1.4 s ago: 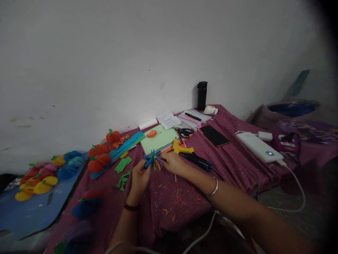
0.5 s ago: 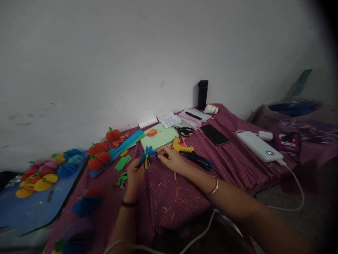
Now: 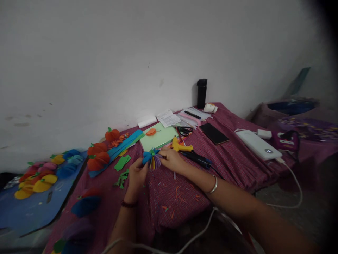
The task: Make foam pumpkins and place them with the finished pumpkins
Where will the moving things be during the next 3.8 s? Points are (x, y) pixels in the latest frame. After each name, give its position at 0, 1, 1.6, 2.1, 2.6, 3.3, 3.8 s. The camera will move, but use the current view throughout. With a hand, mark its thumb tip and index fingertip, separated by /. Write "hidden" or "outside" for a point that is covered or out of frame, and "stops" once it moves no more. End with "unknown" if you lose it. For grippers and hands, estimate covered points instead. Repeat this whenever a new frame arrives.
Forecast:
left hand: (149, 162)/(149, 166) (147, 164)/(148, 161) (146, 163)/(148, 163) (146, 162)/(148, 164) (141, 163)/(146, 161) (148, 163)/(150, 164) (149, 165)/(151, 167)

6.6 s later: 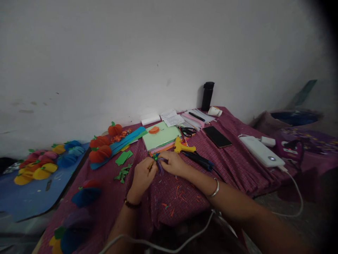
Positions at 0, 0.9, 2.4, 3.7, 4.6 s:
blue, purple and yellow foam pumpkin: (157, 162) (156, 155) (157, 155) (159, 154) (154, 156)
left hand: (154, 163)/(153, 171) (152, 159)/(150, 166) (152, 159)/(153, 163) (153, 160)/(154, 159) (151, 159)/(150, 166)
right hand: (161, 161)/(160, 163) (161, 159)/(161, 160) (162, 157)/(163, 160) (161, 157)/(164, 160) (162, 154)/(159, 147)

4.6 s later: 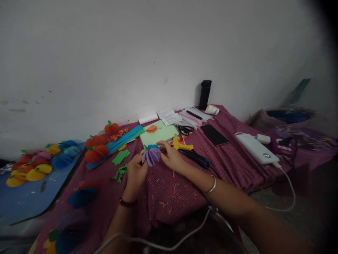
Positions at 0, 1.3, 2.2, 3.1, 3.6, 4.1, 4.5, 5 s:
left hand: (149, 158)/(147, 165) (148, 157)/(147, 162) (149, 159)/(147, 166) (153, 161)/(151, 156) (151, 158)/(149, 157) (148, 158)/(150, 156) (149, 158)/(151, 154) (148, 156)/(146, 153)
right hand: (160, 153)/(156, 146) (157, 158)/(158, 160) (159, 154)/(162, 157) (161, 154)/(164, 157) (160, 154)/(164, 157) (159, 156)/(162, 159) (159, 155)/(162, 158) (157, 157)/(158, 160)

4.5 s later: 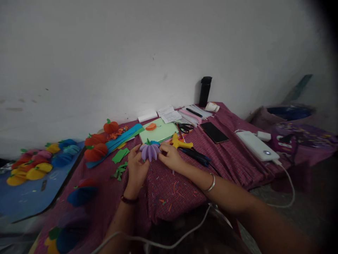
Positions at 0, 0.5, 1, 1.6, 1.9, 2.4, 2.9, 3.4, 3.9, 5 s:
left hand: (149, 156)/(150, 153) (147, 154)/(145, 151) (145, 155)/(148, 153) (146, 154)/(144, 150) (152, 158)/(154, 153) (155, 159)/(151, 157) (148, 155)/(148, 154) (142, 154)/(141, 151) (146, 155)/(145, 154) (153, 159)/(155, 154)
right hand: (159, 153)/(162, 157) (156, 155)/(157, 158) (157, 155)/(157, 157) (158, 154)/(159, 157) (159, 155)/(162, 158) (157, 158)/(160, 160) (154, 160)/(157, 162) (159, 150)/(159, 152) (157, 156)/(156, 152) (157, 158)/(159, 159)

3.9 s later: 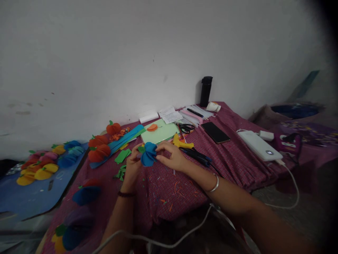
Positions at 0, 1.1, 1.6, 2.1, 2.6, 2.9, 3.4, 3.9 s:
blue, purple and yellow foam pumpkin: (148, 154) (155, 154) (155, 153) (155, 153) (155, 153) (155, 153) (156, 154) (157, 156)
left hand: (147, 156)/(146, 154) (154, 159)/(155, 154) (152, 157)/(151, 152) (144, 155)/(143, 156) (141, 153)/(148, 157) (144, 153)/(148, 158) (152, 158)/(153, 159) (156, 161)/(158, 160)
right hand: (157, 156)/(156, 153) (158, 158)/(160, 160) (158, 158)/(159, 159) (158, 158)/(160, 159) (158, 157)/(160, 159) (159, 157)/(160, 159) stops

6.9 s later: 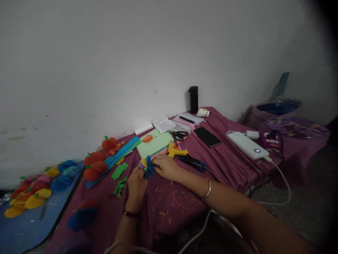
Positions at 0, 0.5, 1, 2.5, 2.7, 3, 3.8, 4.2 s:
left hand: (144, 172)/(148, 171) (147, 168)/(148, 174) (148, 169)/(145, 178) (146, 171)/(147, 174) (143, 169)/(143, 172) (143, 168)/(143, 169) (146, 170)/(144, 173) (150, 171)/(148, 175)
right hand: (154, 167)/(151, 167) (157, 165)/(157, 166) (154, 170)/(155, 170) (154, 168)/(154, 167) (156, 158)/(154, 158) (156, 158)/(155, 158) (153, 165)/(149, 163) (156, 167)/(156, 168)

